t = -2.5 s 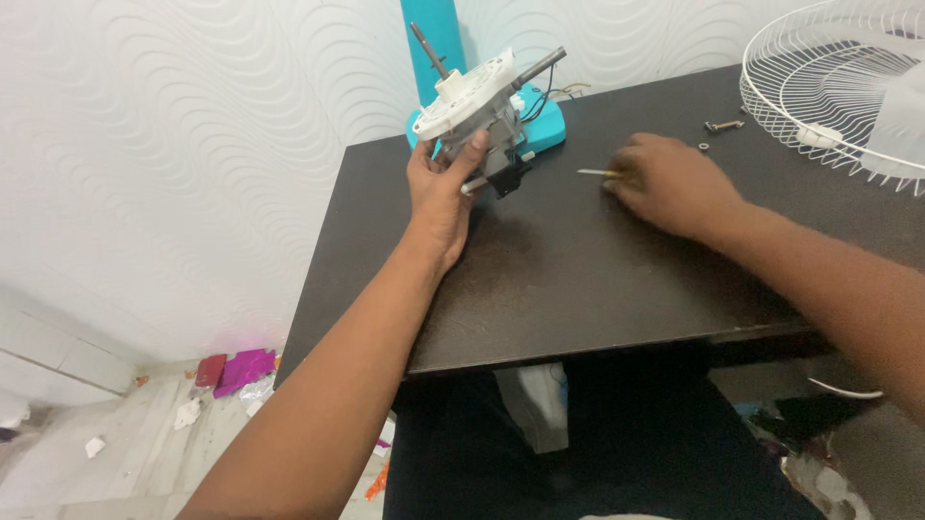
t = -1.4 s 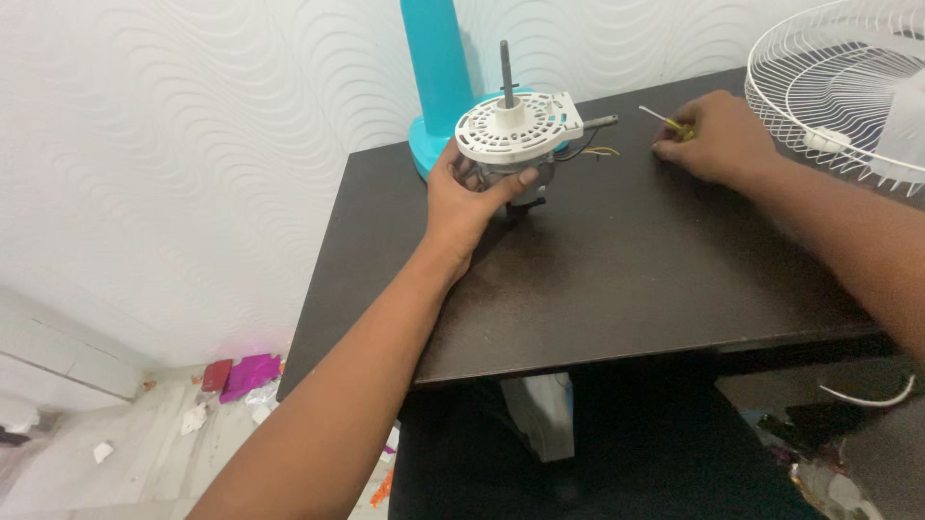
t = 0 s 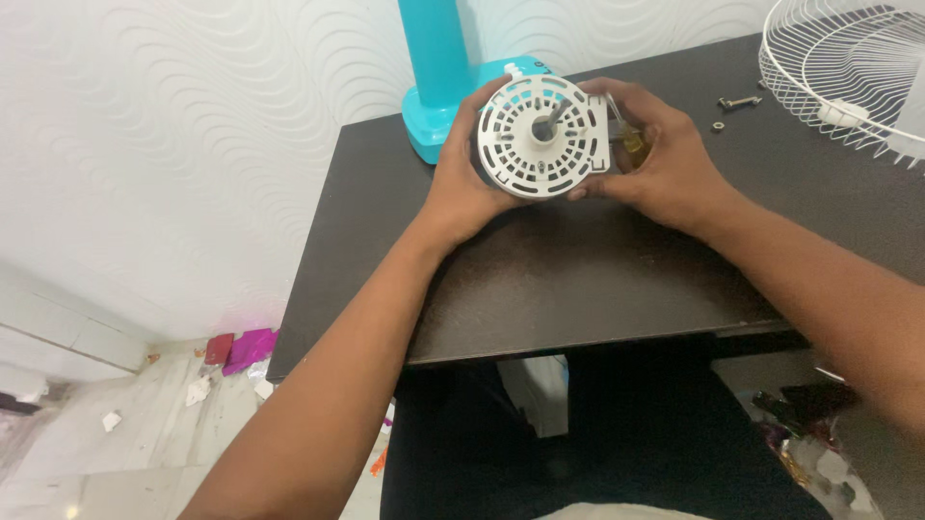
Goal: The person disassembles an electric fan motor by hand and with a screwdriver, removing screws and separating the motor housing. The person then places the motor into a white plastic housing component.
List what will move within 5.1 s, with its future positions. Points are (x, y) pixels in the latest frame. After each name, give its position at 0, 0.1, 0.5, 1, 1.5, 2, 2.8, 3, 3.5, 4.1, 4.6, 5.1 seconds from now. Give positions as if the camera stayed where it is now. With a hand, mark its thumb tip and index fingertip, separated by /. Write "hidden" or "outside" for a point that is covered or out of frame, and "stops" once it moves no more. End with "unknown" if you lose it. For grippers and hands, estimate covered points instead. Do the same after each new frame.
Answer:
fan motor with white vented cover: (542, 137) (539, 141) (533, 144) (535, 137) (518, 115) (518, 119) (537, 91) (541, 94) (544, 90) (532, 96) (547, 109) (547, 105)
yellow screwdriver: (630, 139) (630, 141) (622, 146) (635, 139) (739, 61) (706, 79) (692, 112) (694, 110) (695, 99) (701, 37) (642, 17) (646, 33)
small metal screw: hidden hidden hidden hidden hidden hidden (643, 105) (638, 102) (632, 104) (622, 45) (572, 56) (580, 74)
left hand: (552, 199)/(510, 77) (555, 201)/(505, 72) (558, 203)/(513, 84) (555, 193)/(508, 82) (549, 174)/(487, 73) (544, 177)/(490, 77) (574, 131)/(494, 50) (575, 139)/(501, 54) (571, 136)/(500, 46) (562, 136)/(524, 71) (569, 153)/(535, 80) (570, 155)/(529, 78)
right hand: (576, 195)/(579, 94) (574, 196)/(575, 94) (568, 201)/(568, 99) (581, 203)/(582, 88) (743, 80)/(754, 68) (727, 91)/(727, 89) (648, 109)/(643, 107) (642, 111)/(640, 106) (636, 109)/(639, 100) (635, 56)/(631, 45) (577, 62)/(583, 45) (588, 81)/(599, 63)

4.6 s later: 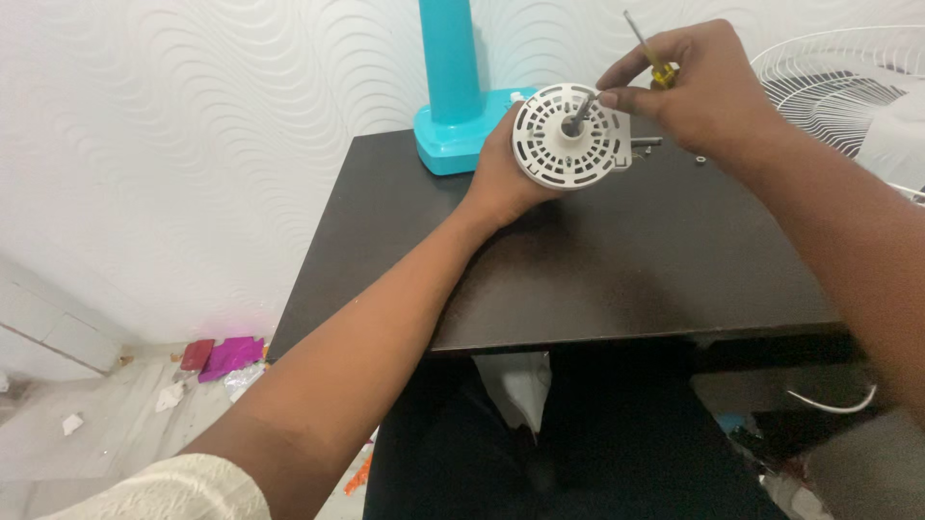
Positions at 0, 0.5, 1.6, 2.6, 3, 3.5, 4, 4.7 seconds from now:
yellow screwdriver: (659, 68) (662, 81) (595, 87) (658, 70) (619, 82) (608, 77) (606, 90) (606, 86)
small metal screw: (597, 94) (603, 109) hidden (608, 99) (576, 111) (575, 108) hidden hidden
right hand: (601, 99)/(607, 85) (610, 115)/(619, 102) (604, 107)/(587, 95) (626, 102)/(629, 90) (592, 118)/(589, 102) (580, 109)/(587, 92) (595, 113)/(591, 91) (583, 103)/(587, 87)

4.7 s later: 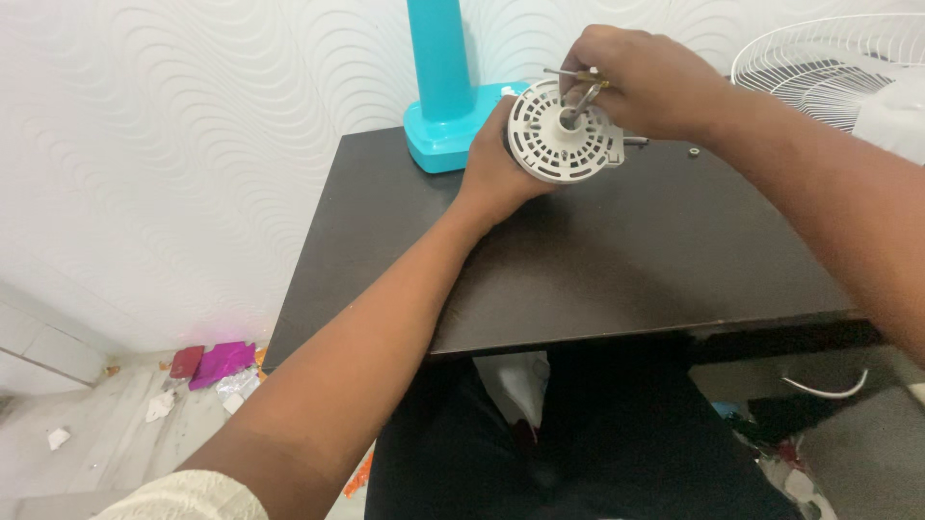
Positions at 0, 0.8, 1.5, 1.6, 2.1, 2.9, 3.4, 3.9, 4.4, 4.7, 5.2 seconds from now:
fan motor with white vented cover: (562, 131) (561, 133) (559, 130) (560, 130) (560, 132) (567, 140) (569, 145) (571, 147) (570, 146) (573, 155) (575, 157)
yellow screwdriver: (596, 79) (588, 78) (598, 85) (600, 82) (644, 71) (614, 100) (632, 98) (634, 96) (633, 102) (641, 114) (648, 127)
left hand: (573, 174)/(544, 111) (575, 177)/(543, 114) (574, 172)/(543, 107) (573, 174)/(542, 110) (573, 173)/(541, 116) (582, 178)/(550, 116) (584, 179)/(553, 121) (584, 179)/(554, 121) (584, 180)/(553, 124) (588, 188)/(560, 126) (590, 192)/(565, 132)
right hand: (572, 97)/(576, 81) (585, 96)/(574, 88) (580, 106)/(573, 83) (584, 106)/(575, 74) (647, 84)/(632, 66) (637, 92)/(623, 83) (636, 107)/(631, 88) (641, 110)/(647, 91) (643, 110)/(648, 97) (647, 120)/(651, 90) (658, 141)/(667, 119)

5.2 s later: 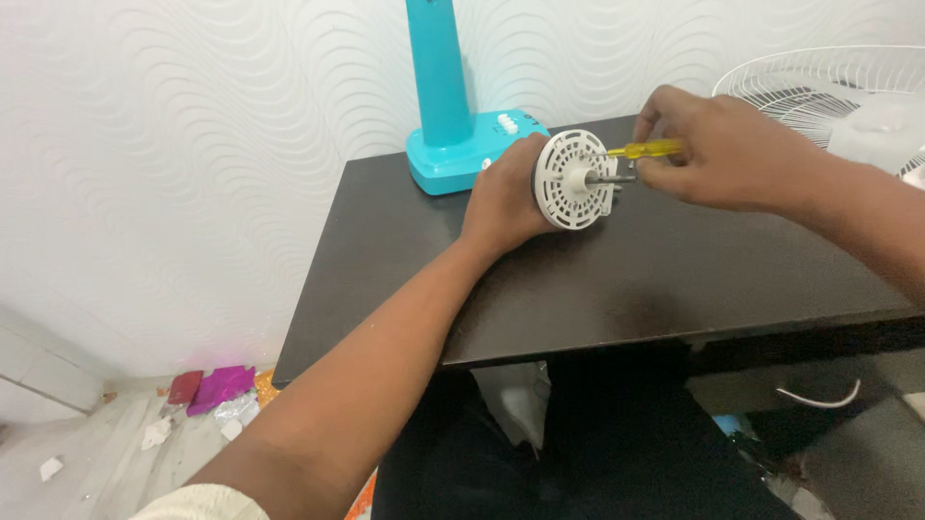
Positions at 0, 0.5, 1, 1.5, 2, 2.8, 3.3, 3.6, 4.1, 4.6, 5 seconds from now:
right hand: (649, 164)/(657, 143) (650, 167)/(662, 144) (657, 152)/(667, 122) (659, 150)/(662, 118) (649, 154)/(654, 134) (641, 141)/(670, 150) (639, 152)/(646, 139) (655, 161)/(662, 128) (652, 158)/(654, 126) (655, 163)/(661, 131) (647, 142)/(672, 139)

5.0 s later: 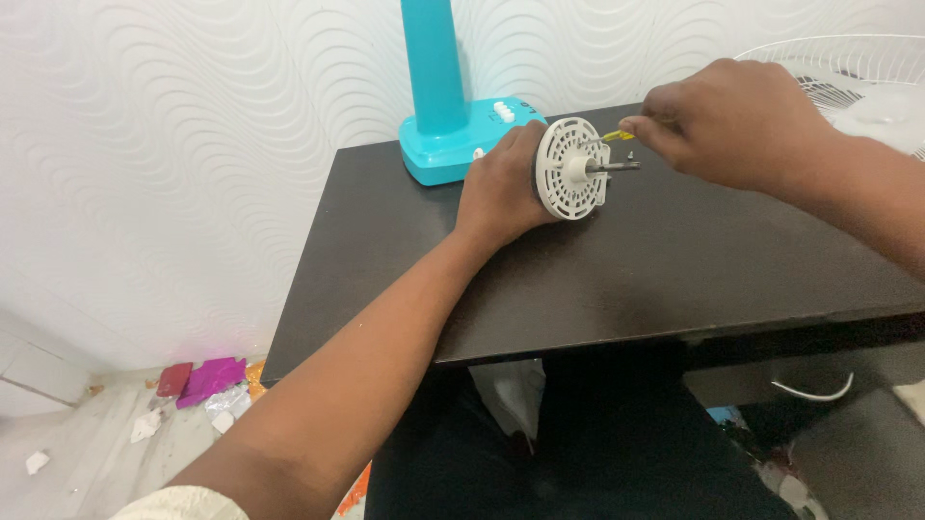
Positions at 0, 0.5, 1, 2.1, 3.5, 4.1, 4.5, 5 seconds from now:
fan motor with white vented cover: (569, 169) (571, 170) (574, 172) (566, 157) (534, 133) (531, 132) (540, 144) (546, 151)
yellow screwdriver: (623, 134) (619, 135) (635, 130) (671, 188) (689, 205) stops
small metal screw: hidden hidden hidden hidden hidden hidden (596, 111) (572, 146)
left hand: (583, 202)/(548, 145) (583, 201)/(552, 144) (587, 200)/(554, 145) (581, 194)/(542, 137) (560, 165)/(516, 119) (557, 167)/(515, 119) (561, 182)/(526, 118) (562, 191)/(530, 125)
right hand: (645, 132)/(671, 130) (637, 130)/(667, 120) (647, 134)/(659, 119) (683, 186)/(714, 195) (719, 151)/(722, 144) (711, 160)/(725, 140) (613, 119)/(618, 108) (582, 155)/(590, 142)

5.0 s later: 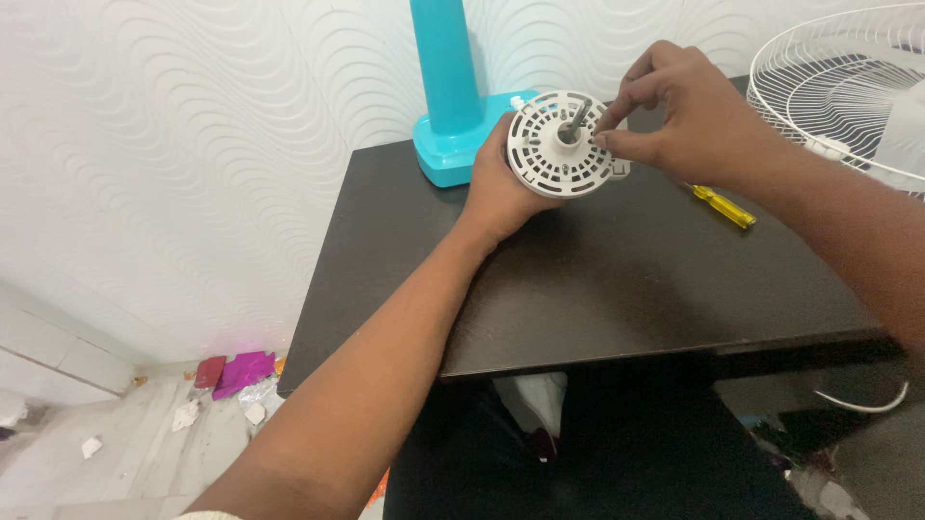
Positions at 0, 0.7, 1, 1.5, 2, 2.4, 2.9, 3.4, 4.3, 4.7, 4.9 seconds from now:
fan motor with white vented cover: (564, 144) (571, 145) (569, 141) (557, 137) (556, 139) (558, 139) (559, 142) (565, 149) (583, 171) stops
yellow screwdriver: (717, 202) (717, 202) (717, 202) (702, 154) (647, 110) (643, 110) (639, 108) (653, 122) (673, 186) (671, 183) (650, 180)
left hand: (581, 187)/(547, 118) (582, 194)/(547, 125) (585, 183)/(546, 118) (577, 176)/(531, 119) (575, 176)/(532, 122) (572, 179)/(531, 124) (577, 179)/(532, 124) (579, 188)/(537, 124) (593, 206)/(567, 138) stops
right hand: (603, 149)/(612, 134) (604, 146)/(617, 129) (637, 120)/(655, 101) (716, 178)/(718, 161) (672, 108)/(662, 96) (667, 107)/(657, 97) (666, 119)/(667, 80) (673, 133)/(692, 109) (673, 197)/(690, 176) (668, 193)/(691, 181) (665, 199)/(689, 178)

